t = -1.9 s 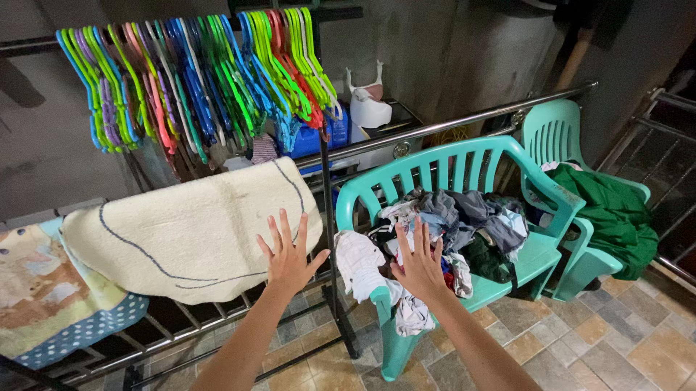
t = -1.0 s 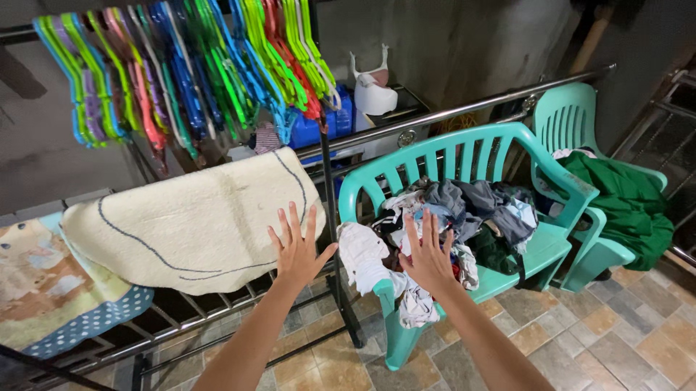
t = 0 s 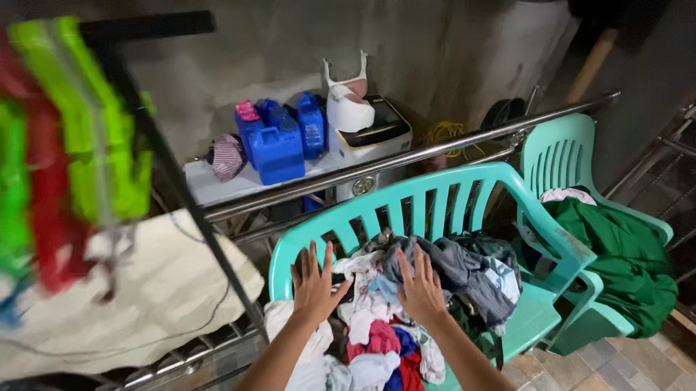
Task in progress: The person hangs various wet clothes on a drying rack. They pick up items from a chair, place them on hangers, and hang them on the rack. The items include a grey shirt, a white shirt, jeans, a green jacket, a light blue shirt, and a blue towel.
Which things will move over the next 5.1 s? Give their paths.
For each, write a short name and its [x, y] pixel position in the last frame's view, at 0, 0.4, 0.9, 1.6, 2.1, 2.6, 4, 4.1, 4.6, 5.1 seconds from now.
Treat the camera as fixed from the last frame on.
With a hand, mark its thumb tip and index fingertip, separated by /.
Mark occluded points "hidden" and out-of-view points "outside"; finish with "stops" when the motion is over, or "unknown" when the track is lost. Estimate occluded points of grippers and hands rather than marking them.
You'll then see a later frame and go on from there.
grey-brown buttoned sleeveless shirt: hidden hidden [379, 257] [367, 206] [350, 197] [315, 277] outside outside outside outside
left hand: [349, 282]/[328, 243] [349, 293]/[344, 265] [368, 267]/[364, 254] [361, 164]/[359, 170] [288, 123]/[297, 128] [211, 264]/[213, 249] outside outside outside outside
right hand: [400, 287]/[400, 249] [391, 291]/[387, 277] [426, 266]/[433, 260] [379, 240]/[400, 205] [421, 174]/[412, 166] [387, 216]/[389, 201] outside/[96, 374] [81, 389]/[78, 349] outside outside

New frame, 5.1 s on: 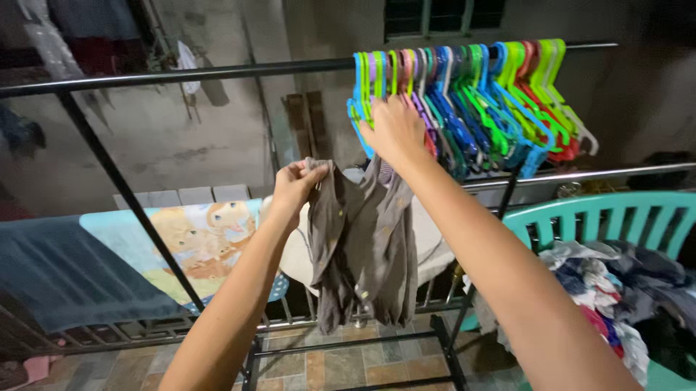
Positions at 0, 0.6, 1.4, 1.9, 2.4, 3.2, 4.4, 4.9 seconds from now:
grey-brown buttoned sleeveless shirt: [362, 244] [320, 213] [331, 257] [371, 313] [392, 318] [504, 322] [457, 300] [479, 337]
blue plastic hanger: [358, 103] [341, 94] [315, 196] [367, 239] [389, 241] [503, 215] [503, 280] [503, 290]
left hand: [324, 170]/[322, 167] [272, 187]/[263, 172] [284, 213]/[294, 208] [354, 254]/[359, 257] [394, 244]/[404, 252] [423, 307]/[428, 285] [418, 258]/[413, 264] [417, 268]/[414, 260]
right hand: [361, 125]/[376, 116] [368, 105]/[373, 104] [355, 183]/[350, 184] [411, 238]/[420, 216] [419, 250]/[413, 250] [483, 239]/[476, 244] [514, 261]/[543, 252] [544, 285]/[541, 281]

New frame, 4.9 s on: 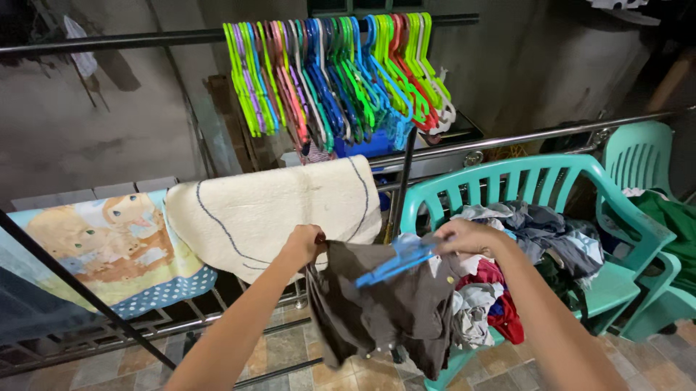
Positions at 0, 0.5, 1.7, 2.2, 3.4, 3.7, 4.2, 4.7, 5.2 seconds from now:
grey-brown buttoned sleeveless shirt: [381, 304] [398, 266] [406, 264] [326, 255] [152, 170] [155, 171] [111, 188] [119, 185] [124, 193]
blue plastic hanger: [400, 258] [414, 228] [396, 206] [308, 193] [107, 79] [95, 89] stops
left hand: [325, 246]/[323, 238] [352, 217]/[350, 219] [367, 221]/[363, 206] [273, 210]/[260, 199] [133, 153]/[111, 145] [116, 155]/[112, 143] [115, 167]/[106, 143] [124, 162]/[129, 150] [130, 163]/[138, 154]
right hand: [434, 250]/[434, 246] [452, 225]/[456, 224] [452, 199]/[443, 198] [374, 187]/[367, 179] [136, 85]/[155, 80] [111, 110]/[106, 92] [118, 169]/[115, 156] [93, 163]/[92, 153] [110, 161]/[117, 147]

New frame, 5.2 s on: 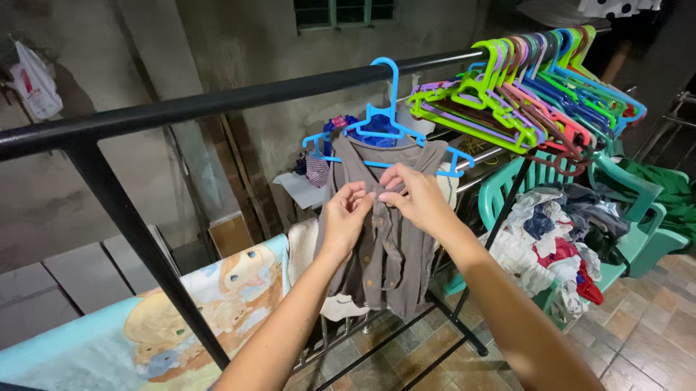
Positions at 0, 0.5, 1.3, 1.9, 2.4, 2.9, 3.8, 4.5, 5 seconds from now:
grey-brown buttoned sleeveless shirt: [386, 228] [390, 215] [385, 213] [297, 260] [255, 261] hidden hidden hidden hidden
blue plastic hanger: [383, 128] [383, 128] [389, 125] [258, 181] [249, 179] hidden hidden hidden hidden
white shirt: hidden hidden hidden hidden hidden [524, 207] [524, 207] [515, 209] [550, 188]
left hand: [373, 197]/[367, 186] [384, 195]/[372, 190] [333, 135]/[327, 136] [284, 262]/[260, 249] [295, 282]/[254, 256] [595, 286]/[585, 252] [599, 198]/[598, 193] [539, 201]/[536, 197] [559, 164]/[555, 168]
right hand: [383, 196]/[387, 181] [389, 194]/[390, 180] [448, 149]/[456, 143] [327, 204]/[333, 188] [325, 243]/[330, 198] [612, 292]/[628, 259] [620, 218]/[616, 211] [532, 207]/[528, 205] [581, 182]/[581, 179]

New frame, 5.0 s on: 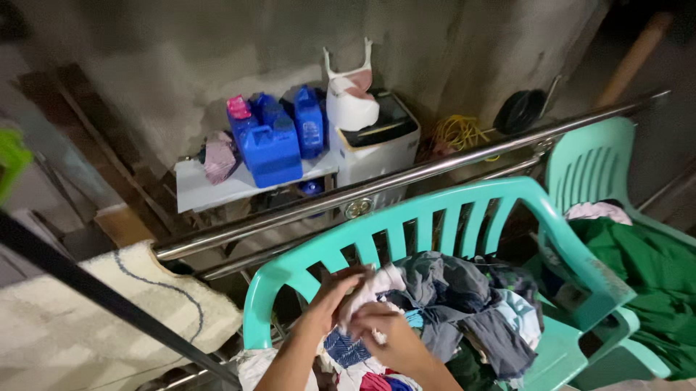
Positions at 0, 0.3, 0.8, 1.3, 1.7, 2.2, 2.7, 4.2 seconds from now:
white shirt: [372, 295] [367, 327] outside outside outside outside outside outside
left hand: [360, 272]/[367, 271] [342, 304]/[356, 301] outside outside outside outside outside outside
right hand: [369, 329]/[363, 328] [383, 322]/[398, 279] outside outside outside outside outside unknown

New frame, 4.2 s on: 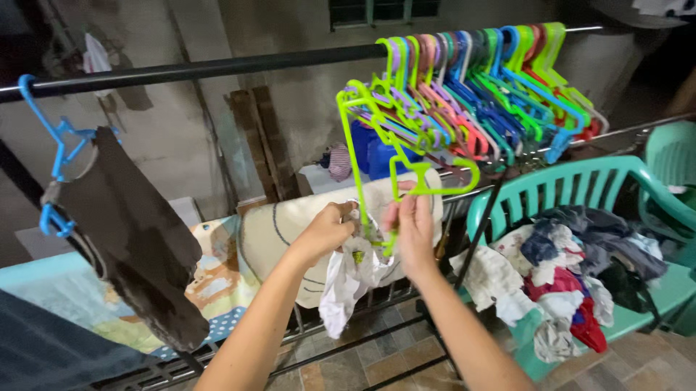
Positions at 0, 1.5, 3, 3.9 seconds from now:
white shirt: [350, 277] [327, 222] hidden hidden
lime green plastic hanger: [389, 168] [285, 131] hidden hidden
left hand: [354, 226]/[357, 208] [286, 166]/[272, 152] [346, 197]/[338, 174] [555, 269]/[556, 264]
right hand: [405, 196]/[396, 191] [308, 152]/[295, 133] [344, 215]/[351, 179] [579, 284]/[577, 272]

